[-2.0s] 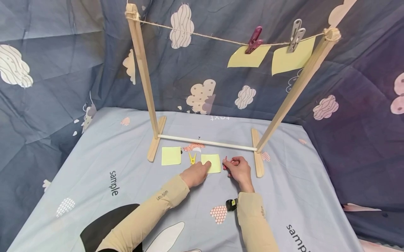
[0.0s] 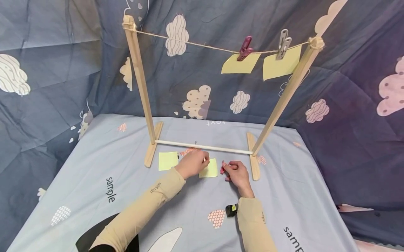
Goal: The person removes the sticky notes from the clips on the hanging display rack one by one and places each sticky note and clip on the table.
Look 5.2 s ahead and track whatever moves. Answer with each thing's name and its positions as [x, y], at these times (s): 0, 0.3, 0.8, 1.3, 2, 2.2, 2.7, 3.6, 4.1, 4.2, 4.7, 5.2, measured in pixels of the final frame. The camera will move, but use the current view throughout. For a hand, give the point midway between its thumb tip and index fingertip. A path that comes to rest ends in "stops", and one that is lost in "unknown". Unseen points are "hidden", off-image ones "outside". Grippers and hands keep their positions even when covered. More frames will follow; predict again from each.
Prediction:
purple clothespin: [245, 49] [245, 49] [245, 49] [245, 49] [245, 49] [245, 49] [245, 49] [246, 52] [246, 53] [247, 53] [250, 50] [254, 46]
yellow sticky note: [240, 64] [240, 64] [240, 64] [240, 64] [241, 69] [241, 70] [237, 71] [235, 73] stops
left hand: [214, 161] [219, 133] [222, 92] [230, 74] [235, 77] [235, 77] [232, 75] stops
right hand: [233, 164] [234, 164] [242, 153] [252, 134] [265, 92] [267, 78] [265, 45] [257, 40] [256, 42] [257, 42] [261, 40] [268, 36]

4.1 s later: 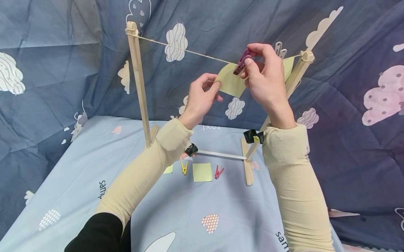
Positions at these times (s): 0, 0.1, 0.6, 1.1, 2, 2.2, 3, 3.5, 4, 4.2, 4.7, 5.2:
purple clothespin: [243, 62] [243, 61] [247, 59] [251, 55] [257, 52] [258, 53] [259, 71] [257, 87] [258, 105] [257, 111] [257, 126] [252, 143]
yellow sticky note: [232, 80] [232, 80] [233, 81] [234, 82] [233, 85] [233, 86] [229, 92] [225, 98] [223, 108] [221, 110] [218, 114] [217, 119]
left hand: [228, 81] [228, 81] [228, 82] [227, 84] [226, 86] [226, 87] [224, 93] [220, 100] [217, 109] [216, 111] [213, 114] [213, 118]
right hand: [253, 53] [253, 52] [257, 51] [264, 47] [271, 45] [272, 47] [274, 65] [272, 83] [272, 99] [272, 105] [271, 120] [263, 136]

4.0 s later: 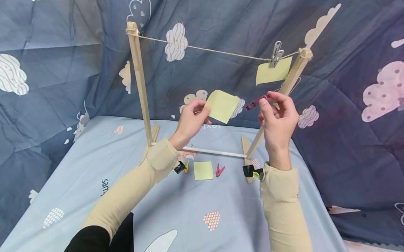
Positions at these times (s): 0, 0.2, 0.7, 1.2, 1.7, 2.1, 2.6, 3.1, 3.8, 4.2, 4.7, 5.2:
purple clothespin: [258, 102] [257, 109] [256, 124] [252, 141] [247, 150] [243, 156] [239, 162] [237, 169] [234, 173] stops
yellow sticky note: [222, 106] [221, 109] [218, 112] [217, 117] [216, 124] [215, 130] [213, 133] [211, 136] [208, 139] [206, 141] [200, 145] [191, 153]
left hand: [217, 107] [216, 109] [213, 112] [213, 117] [212, 125] [211, 131] [209, 134] [208, 137] [205, 140] [203, 141] [197, 146] [189, 154]
right hand: [271, 97] [270, 102] [270, 117] [263, 134] [257, 146] [252, 152] [247, 157] [244, 162] [240, 167] stops

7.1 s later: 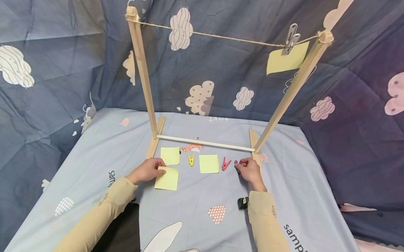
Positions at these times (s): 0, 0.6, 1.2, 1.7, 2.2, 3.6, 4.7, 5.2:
left hand: [172, 171] [172, 174] [173, 174] [173, 174] [173, 175] [173, 175] [188, 149] [205, 132]
right hand: [245, 163] [245, 164] [245, 164] [245, 164] [245, 164] [252, 156] [281, 120] [303, 77]

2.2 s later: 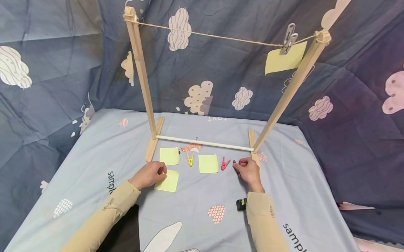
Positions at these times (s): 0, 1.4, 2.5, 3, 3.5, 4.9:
gray clothespin: [288, 39] [288, 39] [288, 39] [288, 39] [287, 39] [278, 40]
yellow sticky note: [285, 59] [285, 59] [285, 59] [285, 59] [285, 59] [266, 60]
left hand: [172, 176] [172, 176] [187, 149] [204, 132] [215, 124] [241, 90]
right hand: [244, 163] [251, 156] [280, 119] [301, 76] [304, 36] [295, 26]

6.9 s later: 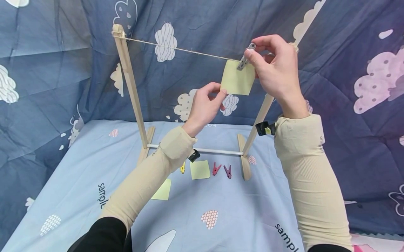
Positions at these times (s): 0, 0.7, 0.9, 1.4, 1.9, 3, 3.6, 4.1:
gray clothespin: [246, 57] [246, 56] [246, 55] [249, 52] [251, 49] [254, 47] [260, 48] [260, 54]
yellow sticky note: [238, 78] [237, 79] [235, 80] [233, 82] [231, 83] [228, 83] [229, 85] [226, 88]
left hand: [234, 91] [232, 92] [230, 92] [228, 94] [226, 94] [223, 95] [224, 96] [220, 97]
right hand: [255, 48] [256, 47] [257, 46] [259, 44] [262, 40] [266, 38] [272, 39] [276, 42]

